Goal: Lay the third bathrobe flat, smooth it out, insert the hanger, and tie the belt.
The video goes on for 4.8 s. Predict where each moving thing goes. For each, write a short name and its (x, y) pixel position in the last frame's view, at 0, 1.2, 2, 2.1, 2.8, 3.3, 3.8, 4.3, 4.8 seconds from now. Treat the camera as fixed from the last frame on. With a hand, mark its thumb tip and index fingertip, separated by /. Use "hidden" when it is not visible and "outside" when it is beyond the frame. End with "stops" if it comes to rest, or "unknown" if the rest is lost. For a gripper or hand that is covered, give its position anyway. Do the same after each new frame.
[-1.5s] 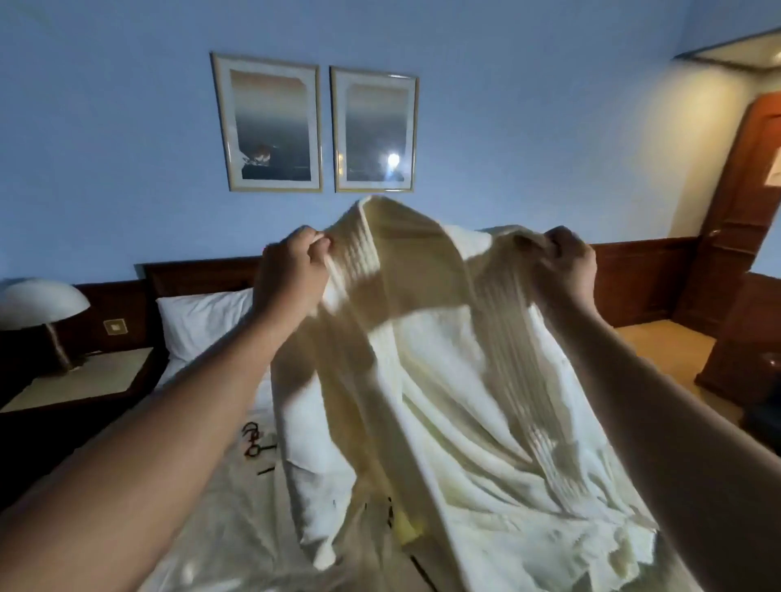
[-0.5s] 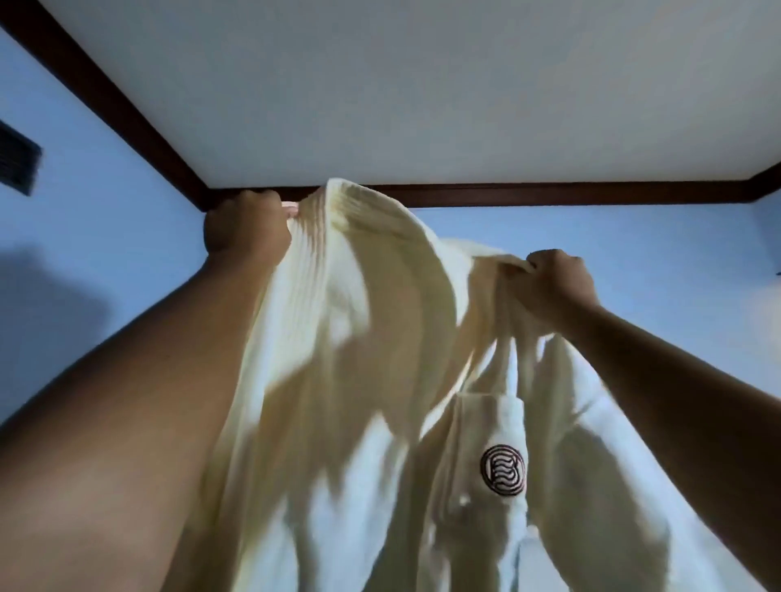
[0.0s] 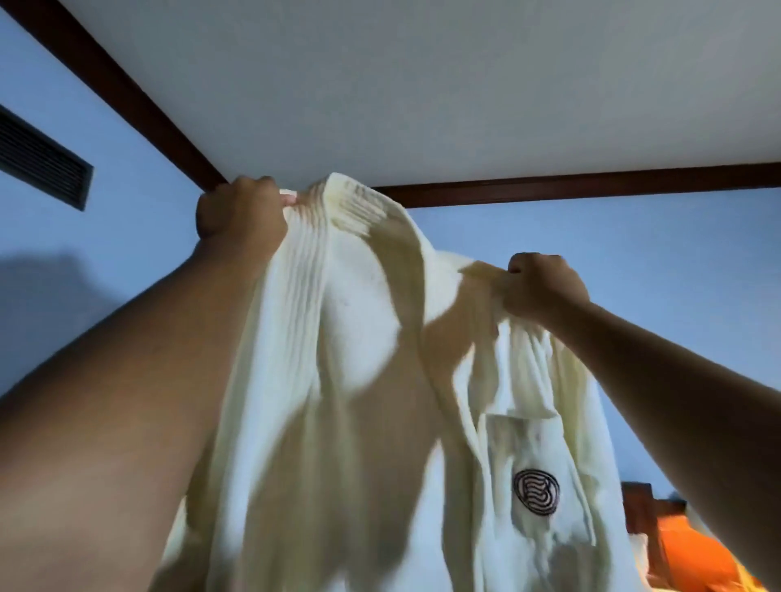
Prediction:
cream bathrobe with round pocket logo: (390, 488) (396, 387) outside outside outside outside outside outside outside
left hand: (276, 200)/(263, 198) (271, 89)/(245, 104) outside outside outside outside outside outside outside
right hand: (521, 286)/(521, 286) (516, 158)/(523, 158) outside outside outside outside outside outside outside

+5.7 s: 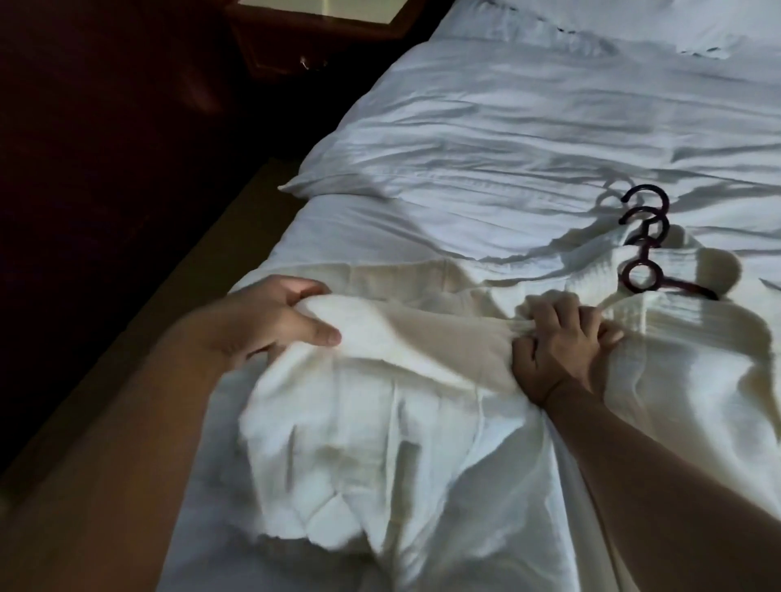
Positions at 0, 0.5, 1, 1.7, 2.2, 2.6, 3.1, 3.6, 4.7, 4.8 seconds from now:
cream bathrobe with round pocket logo: (574, 507) (554, 512) (554, 513) (557, 509) (556, 501) (555, 490) (561, 487) (565, 495) (565, 490) (566, 501)
left hand: (336, 361)/(346, 328) (247, 364)/(253, 333) (196, 326)/(199, 281) (128, 417)/(111, 405) (181, 368)/(174, 323) (183, 352)/(174, 342) (167, 368)/(146, 387) (158, 411)/(121, 442) (262, 396)/(232, 363) (279, 417)/(242, 383)

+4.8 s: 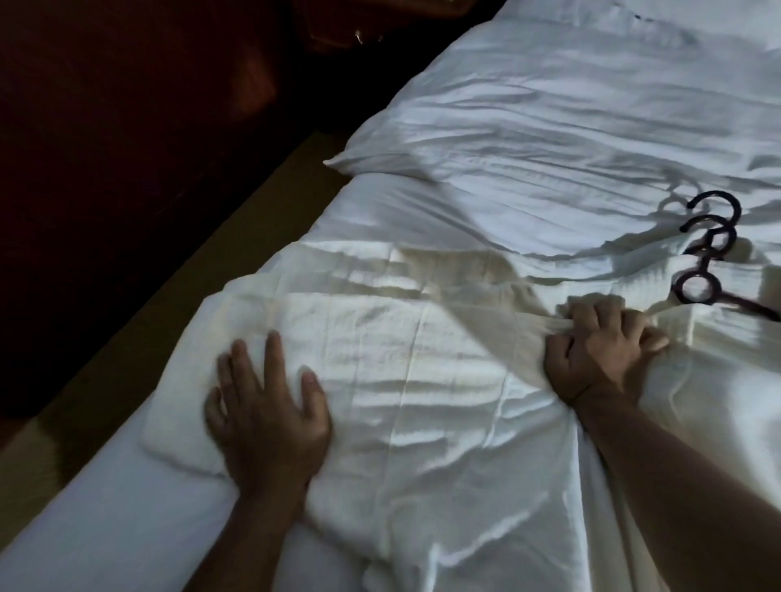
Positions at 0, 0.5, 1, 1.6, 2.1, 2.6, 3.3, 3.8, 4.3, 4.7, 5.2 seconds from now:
cream bathrobe with round pocket logo: (592, 507) outside outside outside hidden hidden hidden hidden hidden outside outside
left hand: (310, 386)/(278, 348) (306, 373)/(279, 336) outside unknown

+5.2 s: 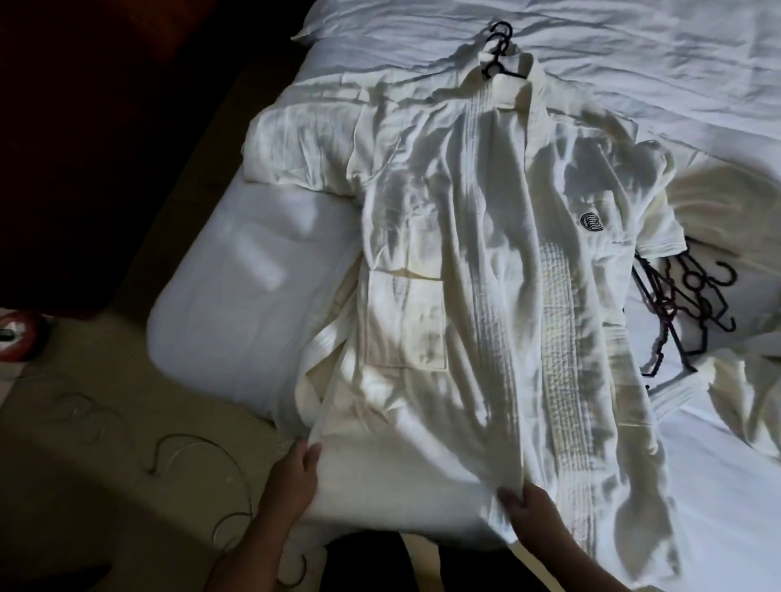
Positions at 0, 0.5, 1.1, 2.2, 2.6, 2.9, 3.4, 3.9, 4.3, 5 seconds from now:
cream bathrobe with round pocket logo: (500, 299) (500, 295) (493, 291) (493, 290) (490, 290) (492, 287) (492, 287) (492, 285) (491, 278) (495, 243)
left hand: (319, 447)/(316, 456) (298, 459)/(294, 438) (226, 298)/(228, 276) (366, 366)/(355, 370) (332, 361)/(331, 361) (335, 368)/(337, 365) (341, 393)/(338, 392) (327, 407)/(326, 390) (358, 313)/(357, 291) (387, 218)/(389, 215)
right hand: (499, 501)/(504, 505) (509, 478)/(507, 469) (512, 385)/(512, 391) (503, 385)/(502, 391) (515, 387)/(510, 389) (506, 403)/(506, 404) (498, 445)/(502, 439) (506, 452)/(503, 452) (479, 311)/(468, 316) (494, 204)/(486, 191)

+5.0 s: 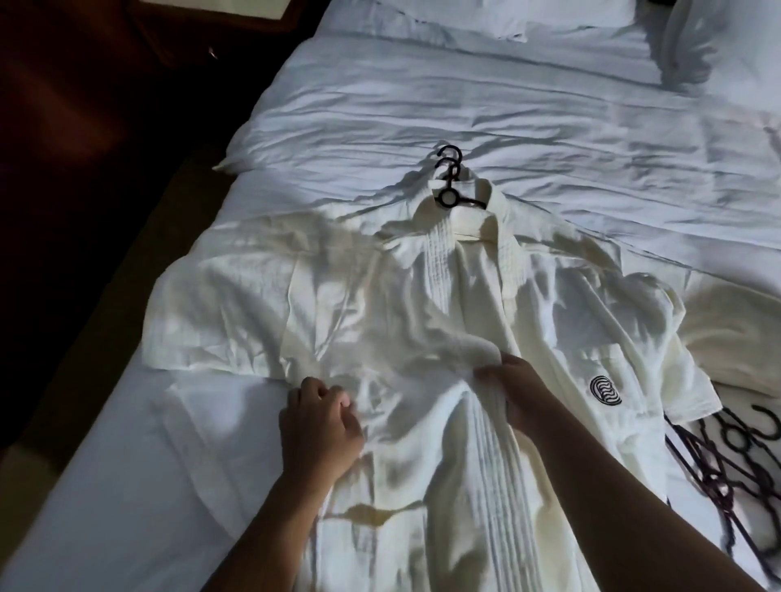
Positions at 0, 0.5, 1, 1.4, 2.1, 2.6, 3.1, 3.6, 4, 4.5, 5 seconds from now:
cream bathrobe with round pocket logo: (494, 452) (456, 376) (461, 345) (457, 341) (446, 327) (425, 315) (411, 320) (406, 323) (410, 324) (417, 332) (420, 330)
left hand: (341, 423)/(343, 418) (337, 260)/(330, 248) (329, 257)/(325, 248) (328, 257)/(323, 247) (330, 259)/(326, 251) (284, 249)/(270, 257) (176, 257)/(166, 273) (161, 299)/(145, 333) (153, 314)/(132, 347) (219, 268)/(214, 276) (189, 284)/(180, 267)
right hand: (481, 384)/(467, 364) (473, 300)/(460, 286) (443, 249)/(439, 243) (446, 226)/(450, 203) (380, 243)/(381, 240) stops

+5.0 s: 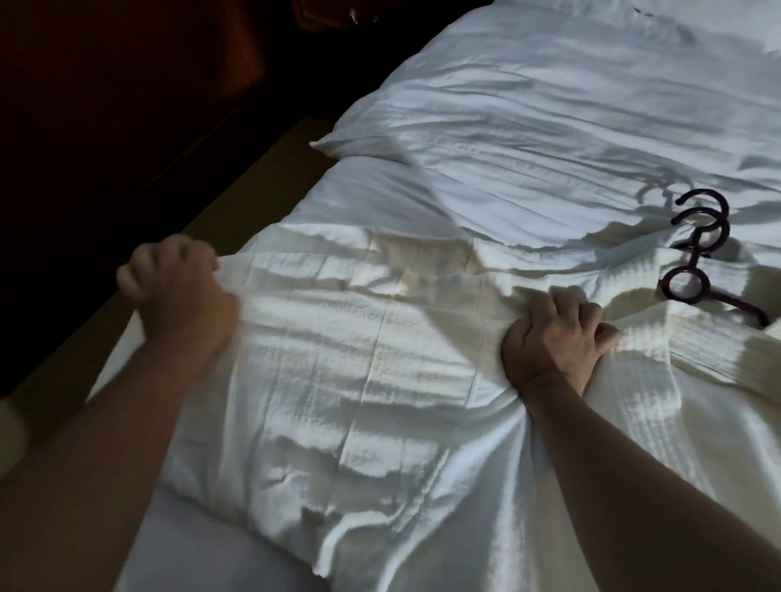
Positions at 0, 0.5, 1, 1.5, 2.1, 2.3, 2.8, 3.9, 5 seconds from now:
cream bathrobe with round pocket logo: (561, 500) (568, 517) outside outside outside outside outside outside outside
left hand: (215, 303)/(210, 273) (320, 403)/(283, 353) (321, 399)/(286, 352) outside outside outside unknown
right hand: (533, 324)/(536, 319) (531, 325)/(536, 321) (557, 325)/(551, 278) outside unknown

